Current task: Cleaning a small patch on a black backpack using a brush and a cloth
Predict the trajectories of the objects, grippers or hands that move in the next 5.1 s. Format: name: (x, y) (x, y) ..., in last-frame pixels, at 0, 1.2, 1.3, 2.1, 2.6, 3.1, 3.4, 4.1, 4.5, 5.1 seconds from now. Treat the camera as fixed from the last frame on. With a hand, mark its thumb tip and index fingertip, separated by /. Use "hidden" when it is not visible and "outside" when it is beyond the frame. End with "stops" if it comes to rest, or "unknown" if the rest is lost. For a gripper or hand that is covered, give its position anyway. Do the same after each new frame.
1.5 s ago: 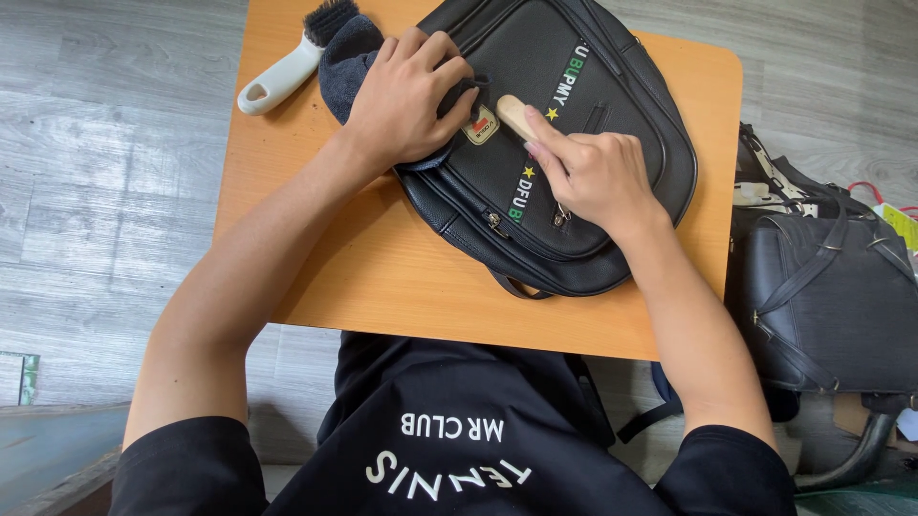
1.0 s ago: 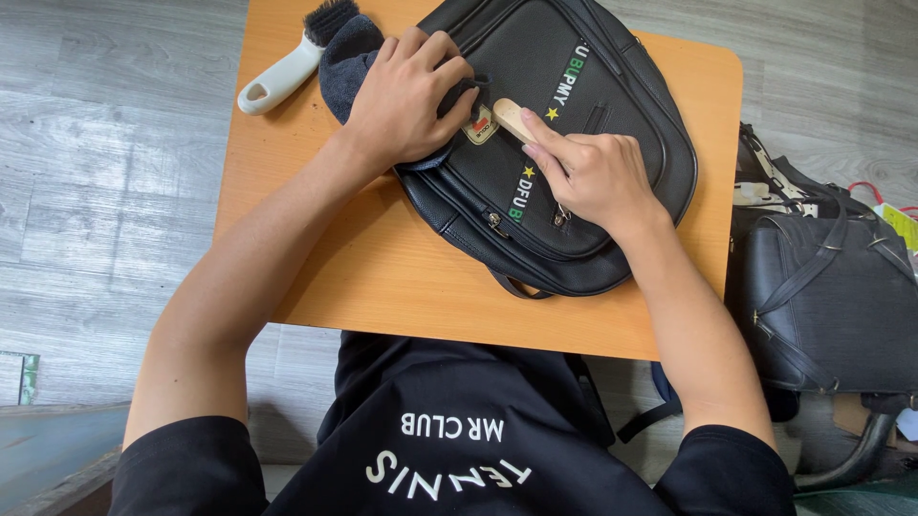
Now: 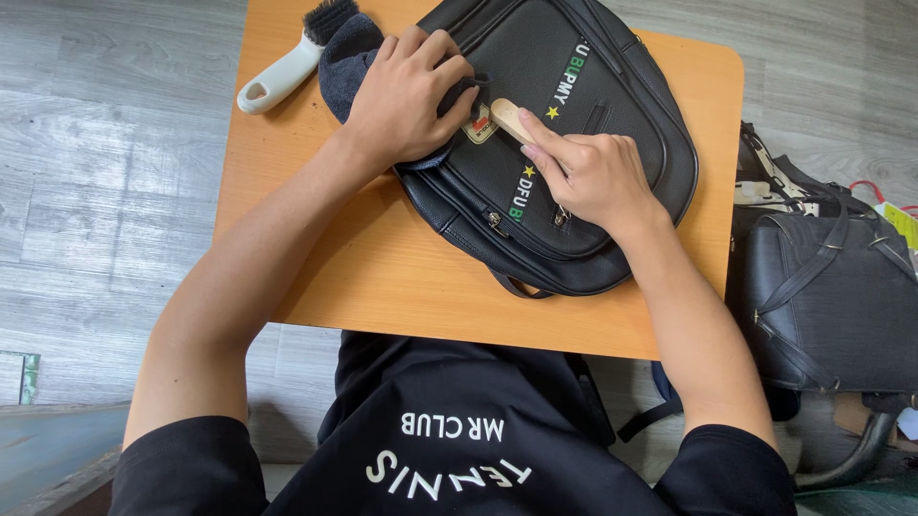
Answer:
small wooden brush: (512, 120) (534, 100) (512, 120) (504, 129) (498, 141) (496, 143) (541, 91) (513, 116) (501, 128) (548, 88)
right hand: (533, 149)/(519, 114) (548, 136)/(539, 94) (535, 150)/(522, 110) (529, 158)/(515, 120) (525, 163)/(510, 125) (527, 162)/(510, 126) (552, 133)/(541, 94) (540, 141)/(518, 101) (527, 155)/(513, 124) (559, 123)/(553, 87)

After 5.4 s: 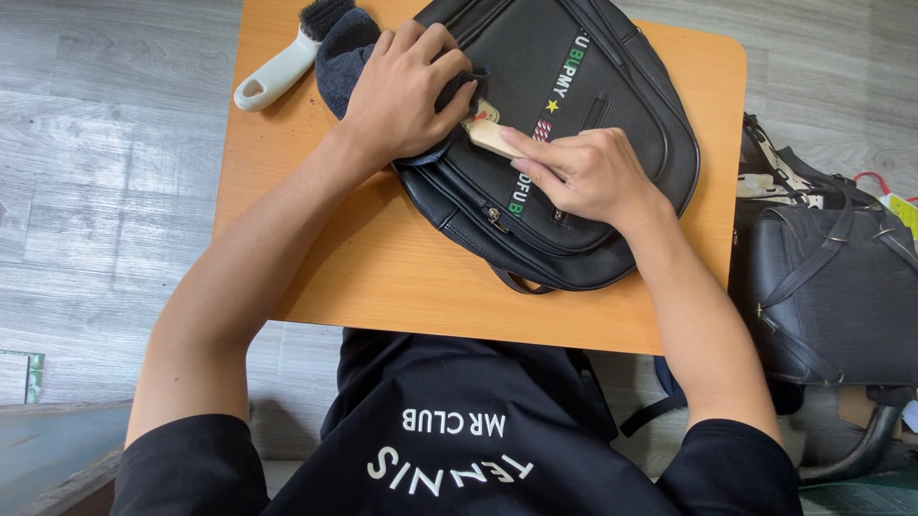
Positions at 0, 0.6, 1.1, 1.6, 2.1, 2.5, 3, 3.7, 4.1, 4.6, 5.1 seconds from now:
small wooden brush: (493, 138) (578, 57) (578, 62) (578, 62) (605, 44) (590, 47) (571, 50) (574, 55) (536, 82) (553, 69) (657, 42)
dark blue-grey cloth: (347, 64) (421, 108) (417, 57) (412, 44) (381, 72) (380, 71) (380, 70) (380, 69) (380, 68) (383, 68) (413, 49)
left hand: (477, 86)/(463, 72) (538, 186)/(526, 170) (535, 113)/(523, 101) (522, 67)/(511, 59) (482, 130)/(472, 112) (482, 131)/(471, 115) (482, 130)/(474, 115) (483, 131)/(472, 116) (484, 131)/(472, 116) (490, 130)/(483, 116) unknown
right hand: (523, 154)/(507, 123) (584, 90)/(604, 42) (585, 91)/(603, 47) (583, 92)/(596, 54) (604, 82)/(623, 41) (585, 95)/(592, 49) (574, 107)/(575, 54) (575, 106)/(573, 57) (567, 113)/(555, 71) (577, 101)/(575, 62) (656, 59)/(675, 15)

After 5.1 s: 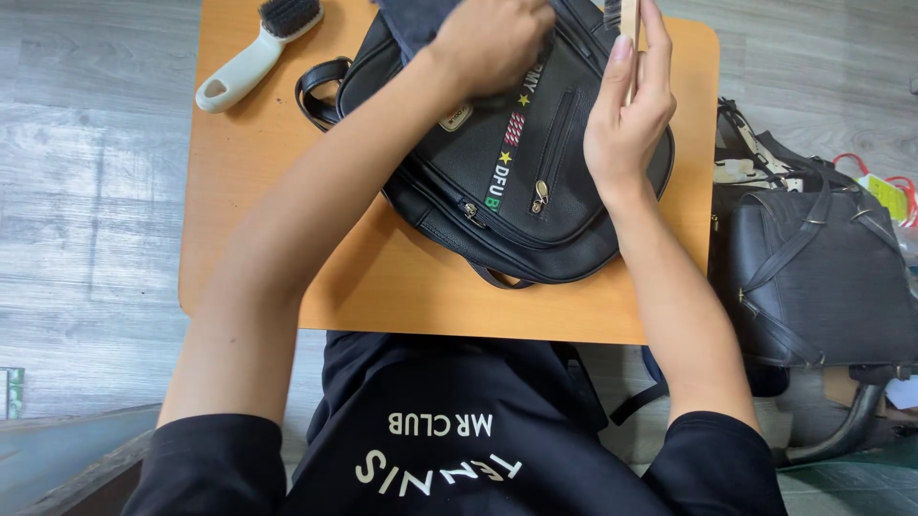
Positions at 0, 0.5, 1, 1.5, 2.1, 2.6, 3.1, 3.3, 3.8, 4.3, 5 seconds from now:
small wooden brush: (624, 29) (608, 31) (488, 82) (504, 60) (489, 79) (502, 71) (572, 25) (569, 24) (572, 27) (572, 30) (536, 39)
dark blue-grey cloth: (380, 44) (407, 26) (348, 42) (345, 51) (336, 54) (336, 55) (363, 27) (390, 28) (384, 24) (370, 23) (338, 44)
right hand: (623, 46)/(641, 0) (612, 48)/(620, 12) (522, 116)/(503, 67) (527, 102)/(513, 58) (522, 114)/(503, 72) (530, 104)/(516, 62) (580, 63)/(596, 13) (579, 62)/(596, 12) (580, 62)/(598, 14) (578, 62)/(595, 13) (549, 83)/(554, 36)

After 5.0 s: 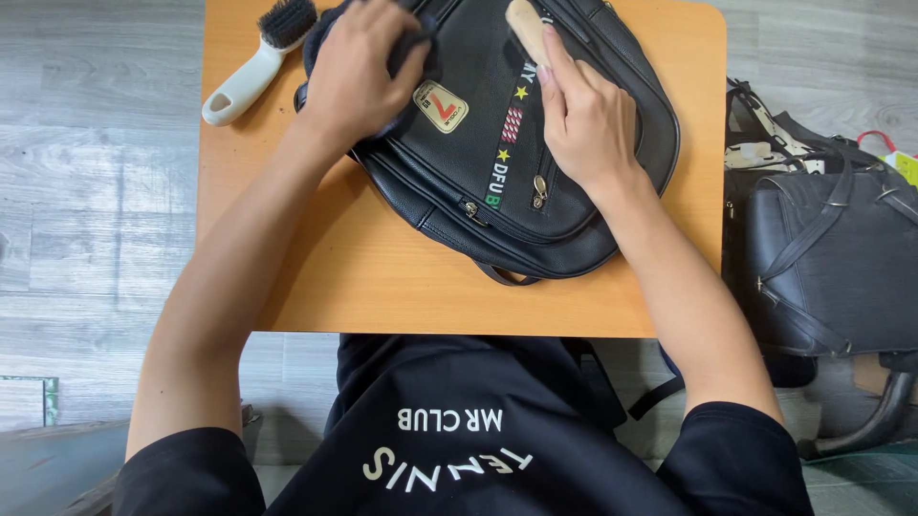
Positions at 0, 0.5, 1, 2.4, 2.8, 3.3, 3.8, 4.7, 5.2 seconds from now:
small wooden brush: (528, 32) (486, 80) (451, 133) (511, 45) (515, 45) (477, 71) (434, 120) (528, 22) (519, 30)
dark blue-grey cloth: (330, 50) (319, 48) (319, 45) (327, 53) (340, 67) (369, 73) (369, 76) (359, 107) (324, 64)
left hand: (425, 37)/(415, 31) (413, 33)/(409, 21) (417, 35)/(410, 23) (454, 90)/(438, 80) (456, 101)/(444, 94) outside/(385, 20) outside/(399, 20) (436, 83)/(425, 73) (449, 98)/(432, 90)
right hand: (543, 75)/(546, 28) (509, 120)/(496, 77) (490, 152)/(470, 119) (534, 82)/(536, 41) (535, 84)/(533, 40) (499, 118)/(495, 97) (476, 144)/(452, 109) (547, 65)/(546, 25) (539, 68)/(536, 30)

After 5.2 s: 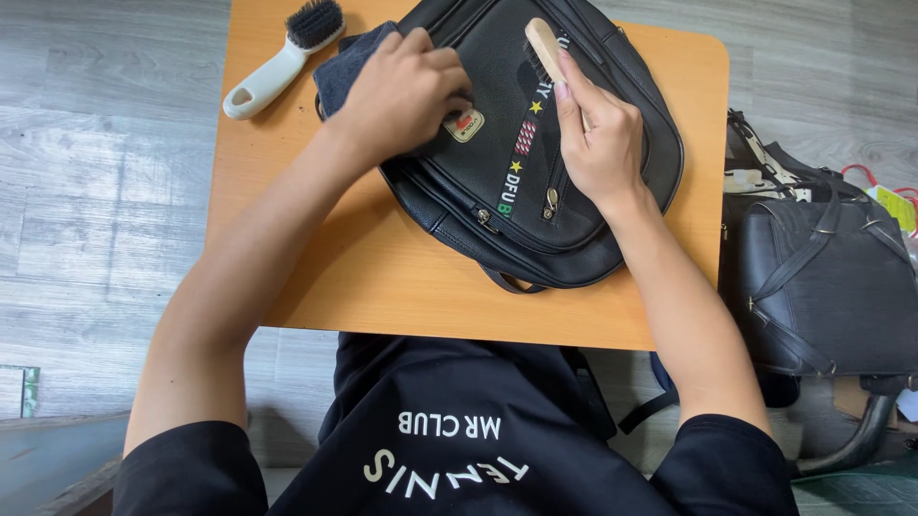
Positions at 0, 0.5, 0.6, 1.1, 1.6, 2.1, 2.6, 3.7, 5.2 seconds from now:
small wooden brush: (544, 52) (539, 57) (539, 58) (539, 58) (482, 112) (482, 113) (517, 67) (505, 80) (494, 93)
dark blue-grey cloth: (351, 70) (359, 78) (359, 77) (350, 79) (325, 86) (324, 85) (352, 78) (357, 78) (318, 82)
left hand: (469, 111)/(453, 102) (464, 126)/(452, 121) (469, 140)/(460, 129) (451, 107)/(448, 107) (443, 67)/(429, 62) (443, 65)/(426, 60) (465, 147)/(458, 138) (474, 129)/(466, 124) (430, 52)/(415, 47)
right hand: (561, 88)/(561, 53) (557, 93)/(556, 56) (558, 93)/(555, 57) (558, 93)/(555, 58) (512, 145)/(496, 114) (514, 143)/(496, 113) (539, 106)/(536, 72) (533, 115)/(523, 83) (516, 135)/(501, 99)

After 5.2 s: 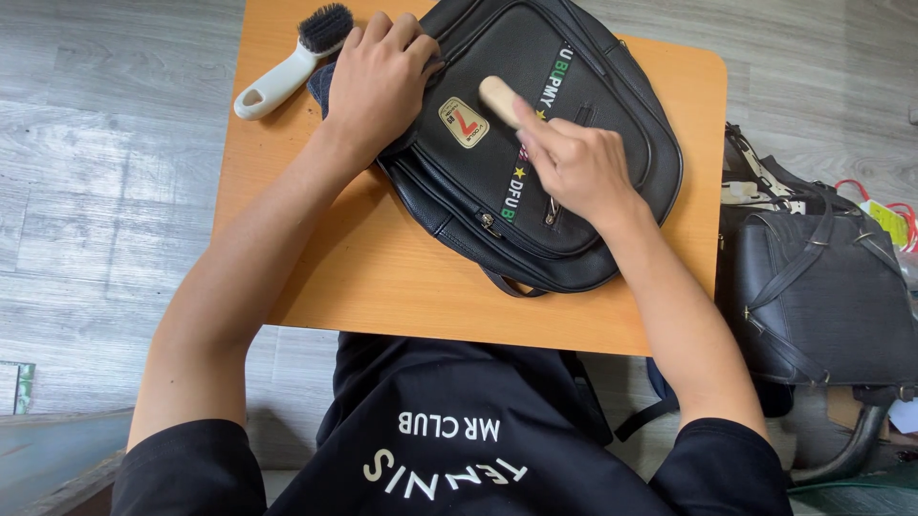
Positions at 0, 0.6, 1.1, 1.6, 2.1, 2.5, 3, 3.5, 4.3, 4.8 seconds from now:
small wooden brush: (502, 102) (530, 74) (526, 82) (524, 85) (523, 84) (523, 86) (454, 134) (482, 112) (481, 111) (468, 126)
dark blue-grey cloth: (330, 86) (381, 82) (360, 85) (372, 89) (372, 78) (367, 80) (353, 96) (385, 116) (386, 127) (385, 131)
left hand: (440, 60)/(425, 55) (479, 152)/(476, 149) (465, 122)/(458, 124) (461, 150)/(460, 128) (474, 140)/(468, 130) (454, 135)/(456, 131) (427, 79)/(426, 59) (432, 66)/(414, 46) (430, 94)/(428, 76) (433, 94)/(429, 74)
right hand: (521, 144)/(509, 108) (549, 112)/(544, 74) (545, 117)/(539, 78) (545, 119)/(540, 81) (544, 120)/(538, 82) (543, 121)/(537, 83) (495, 161)/(475, 122) (516, 149)/(496, 103) (503, 154)/(482, 112) (501, 157)/(483, 117)

